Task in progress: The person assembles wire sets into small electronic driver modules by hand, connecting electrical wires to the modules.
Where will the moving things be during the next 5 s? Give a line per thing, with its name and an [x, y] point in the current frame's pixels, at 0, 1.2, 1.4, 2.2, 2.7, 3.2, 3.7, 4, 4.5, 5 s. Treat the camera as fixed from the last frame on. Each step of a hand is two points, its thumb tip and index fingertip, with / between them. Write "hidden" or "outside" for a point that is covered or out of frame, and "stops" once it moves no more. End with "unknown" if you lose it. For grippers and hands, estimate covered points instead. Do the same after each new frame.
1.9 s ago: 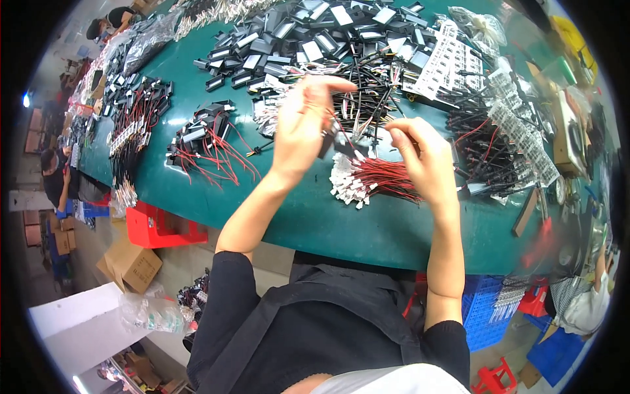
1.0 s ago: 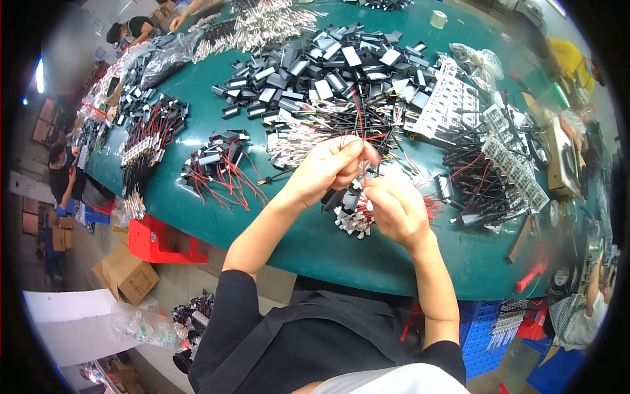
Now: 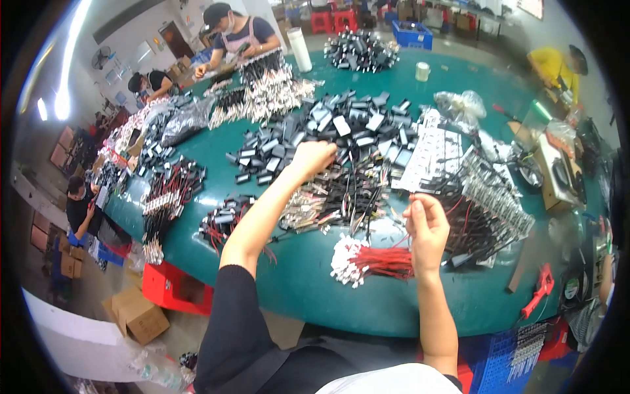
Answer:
bunch of black casings with red wires: hidden [322, 238] [323, 238] [330, 242] [342, 254] [318, 231] [307, 226] [327, 250] hidden hidden
red-black wire with white connector: [408, 212] [374, 227] [374, 227] [368, 231] [359, 236] [317, 217] hidden hidden hidden hidden
black plastic driver casing: hidden [342, 216] [343, 217] [350, 224] [355, 223] [334, 234] hidden hidden hidden hidden
red-black wire with white connector: hidden hidden hidden hidden hidden hidden [376, 223] [358, 212] [386, 219] [404, 210]
left hand: [331, 156]/[331, 149] [351, 232]/[352, 205] [351, 231]/[352, 205] [355, 239]/[359, 211] [359, 235]/[357, 228] [282, 171]/[303, 174] [279, 170]/[299, 182] [344, 207]/[364, 215] [350, 225]/[355, 223] [348, 142]/[333, 115]
right hand: [417, 202]/[412, 196] [380, 231]/[383, 226] [381, 230]/[384, 224] [368, 233]/[374, 205] [358, 244]/[367, 214] [370, 239]/[372, 231] [377, 231]/[378, 228] [361, 253]/[353, 243] [391, 219]/[382, 214] [412, 208]/[406, 193]

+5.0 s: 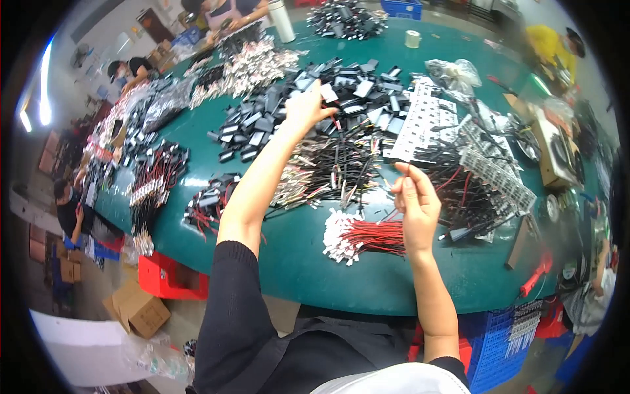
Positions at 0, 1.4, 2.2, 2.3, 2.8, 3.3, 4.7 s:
bunch of black casings with red wires: hidden [322, 229] [327, 223] [330, 223] [327, 227] hidden [299, 207]
red-black wire with white connector: [399, 182] [363, 204] [363, 202] [363, 202] [352, 208] [357, 214] hidden
left hand: [334, 112]/[318, 85] [322, 180]/[316, 211] [316, 183]/[314, 205] [317, 182]/[315, 205] [319, 187]/[326, 203] [331, 198]/[331, 208] [270, 142]/[290, 133]
right hand: [407, 180]/[400, 164] [371, 209]/[373, 204] [371, 209]/[374, 205] [370, 210]/[374, 206] [353, 216]/[363, 178] [355, 222]/[357, 185] [369, 222]/[371, 218]

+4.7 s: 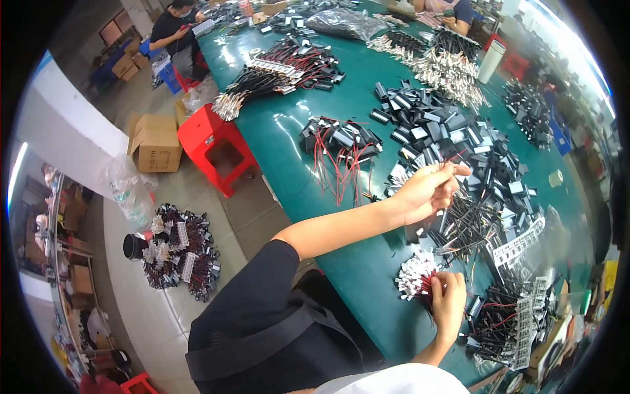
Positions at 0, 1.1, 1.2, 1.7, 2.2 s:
bunch of black casings with red wires: [419, 229] [423, 231] [422, 239] [424, 267] hidden
red-black wire with white connector: hidden [478, 285] [482, 296] [473, 253] [512, 298]
left hand: [451, 164]/[467, 173] [459, 195]/[459, 214] [463, 213]/[458, 232] [460, 260]/[453, 268] [467, 185]/[464, 185]
right hand: [435, 282]/[439, 280] [477, 288]/[481, 286] [484, 297]/[491, 294] [447, 287]/[457, 278] [505, 300]/[510, 283]

